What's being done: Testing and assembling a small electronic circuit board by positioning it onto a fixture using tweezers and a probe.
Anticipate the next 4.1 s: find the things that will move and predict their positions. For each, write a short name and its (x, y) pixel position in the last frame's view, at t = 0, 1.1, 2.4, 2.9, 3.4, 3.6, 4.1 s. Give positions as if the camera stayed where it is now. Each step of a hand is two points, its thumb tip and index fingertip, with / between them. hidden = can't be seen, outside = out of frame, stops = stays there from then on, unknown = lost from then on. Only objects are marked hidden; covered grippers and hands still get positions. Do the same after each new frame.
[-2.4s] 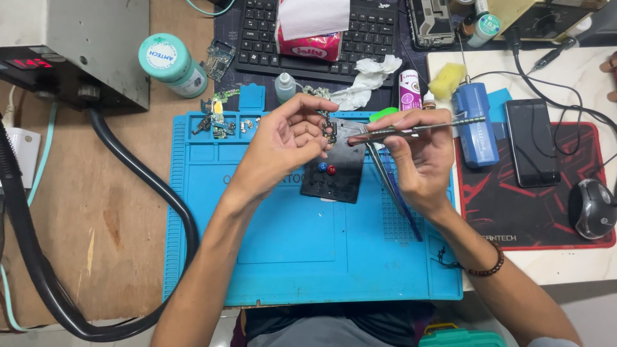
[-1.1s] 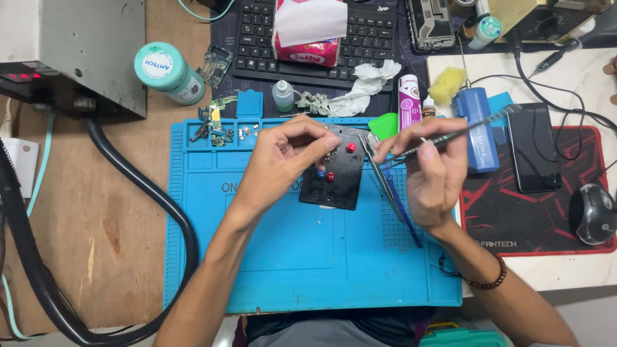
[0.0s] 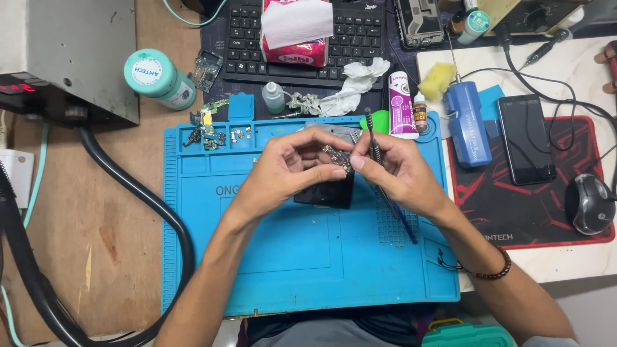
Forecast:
metal precision knife: (373, 145) (443, 140) (444, 163) stops
left hand: (347, 174)/(350, 141) (355, 169)/(337, 151) (356, 171)/(338, 156) stops
right hand: (352, 161)/(352, 168) (401, 146)/(410, 136) (391, 161)/(401, 154) (394, 159)/(408, 155) stops

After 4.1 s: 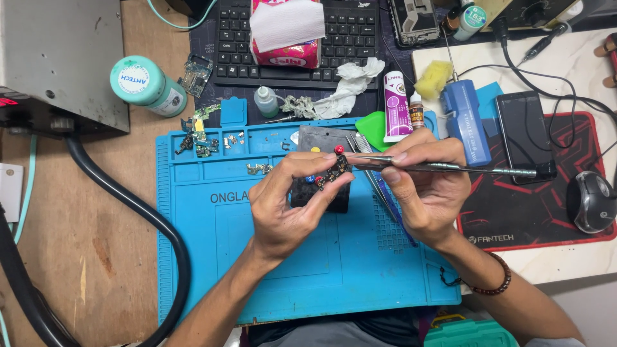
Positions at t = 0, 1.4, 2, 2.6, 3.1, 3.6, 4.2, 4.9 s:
metal precision knife: (445, 168) (446, 180) (447, 195) (455, 166) (453, 168) (452, 168) stops
right hand: (390, 168)/(403, 161) (384, 175)/(399, 171) (384, 181)/(389, 181) (399, 166)/(415, 157) (395, 166)/(409, 157) (395, 168)/(406, 159) (394, 168)/(408, 159) (390, 170)/(405, 161)

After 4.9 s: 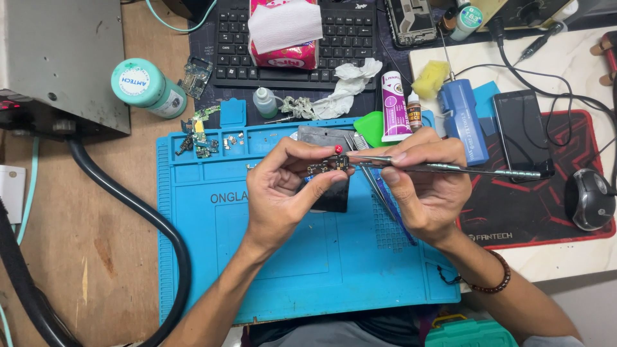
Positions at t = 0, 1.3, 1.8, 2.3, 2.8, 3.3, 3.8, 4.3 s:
small dark circuit board: (329, 166) (329, 166) (329, 167) (330, 167) (329, 167) (329, 166) (329, 167) (325, 152)
metal precision knife: (445, 169) (448, 166) (448, 166) (448, 168) (448, 171) (448, 170) (447, 171) (464, 135)
left hand: (339, 177)/(328, 155) (341, 179)/(330, 157) (342, 179)/(331, 157) (342, 179)/(331, 157) (341, 178)/(330, 156) (342, 179)/(329, 157) (341, 180)/(329, 156) (333, 161)/(325, 143)
right hand: (387, 168)/(402, 158) (393, 165)/(407, 158) (391, 164)/(405, 157) (390, 166)/(405, 159) (387, 167)/(400, 160) (389, 169)/(401, 161) (387, 170)/(400, 162) (413, 136)/(427, 127)

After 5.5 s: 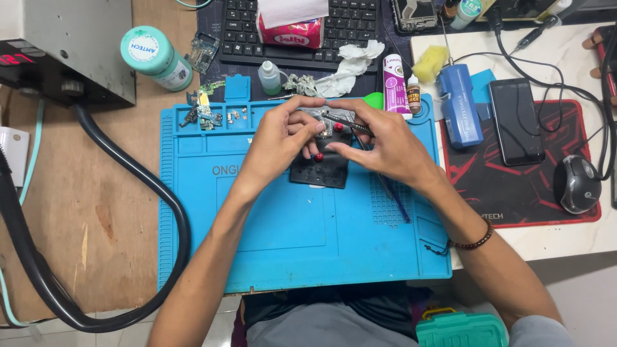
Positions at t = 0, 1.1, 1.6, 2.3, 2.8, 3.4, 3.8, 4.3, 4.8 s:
metal precision knife: (355, 126) (350, 135) (352, 137) (352, 138) (351, 139) (348, 139) (349, 139) (359, 128) (351, 131)
left hand: (321, 127)/(326, 103) (306, 121)/(310, 121) (312, 119)/(316, 118) (314, 117)/(316, 120) (313, 123)/(315, 122) (310, 147)/(314, 121) stops
right hand: (335, 147)/(329, 106) (327, 144)/(318, 116) (328, 144)/(318, 117) (330, 145)/(318, 116) (331, 145)/(318, 117) (328, 144)/(317, 118) (329, 145)/(319, 118) (346, 128)/(340, 121) (344, 125)/(333, 122)

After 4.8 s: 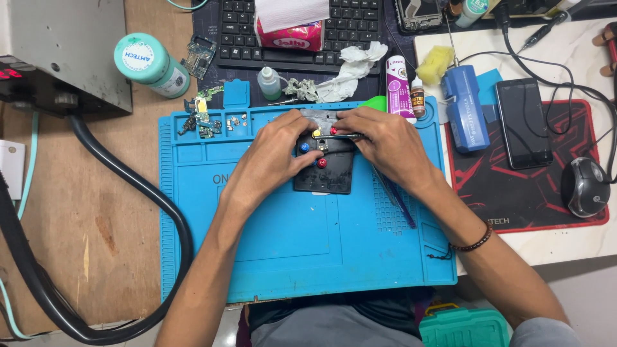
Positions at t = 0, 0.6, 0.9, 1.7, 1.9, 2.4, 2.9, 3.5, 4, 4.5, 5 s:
metal precision knife: (355, 137) (359, 143) (360, 147) (359, 151) (359, 152) (359, 154) (360, 156) (357, 151) (350, 144) (355, 151) (352, 151)
right hand: (347, 131)/(336, 128) (348, 137)/(337, 134) (361, 144)/(334, 135) (375, 149)/(329, 135) (375, 150)/(328, 136) (371, 149)/(327, 133) (372, 150)/(326, 133) (353, 148)/(331, 137) (342, 138)/(327, 130) (342, 160)/(328, 130) (337, 152)/(330, 133)

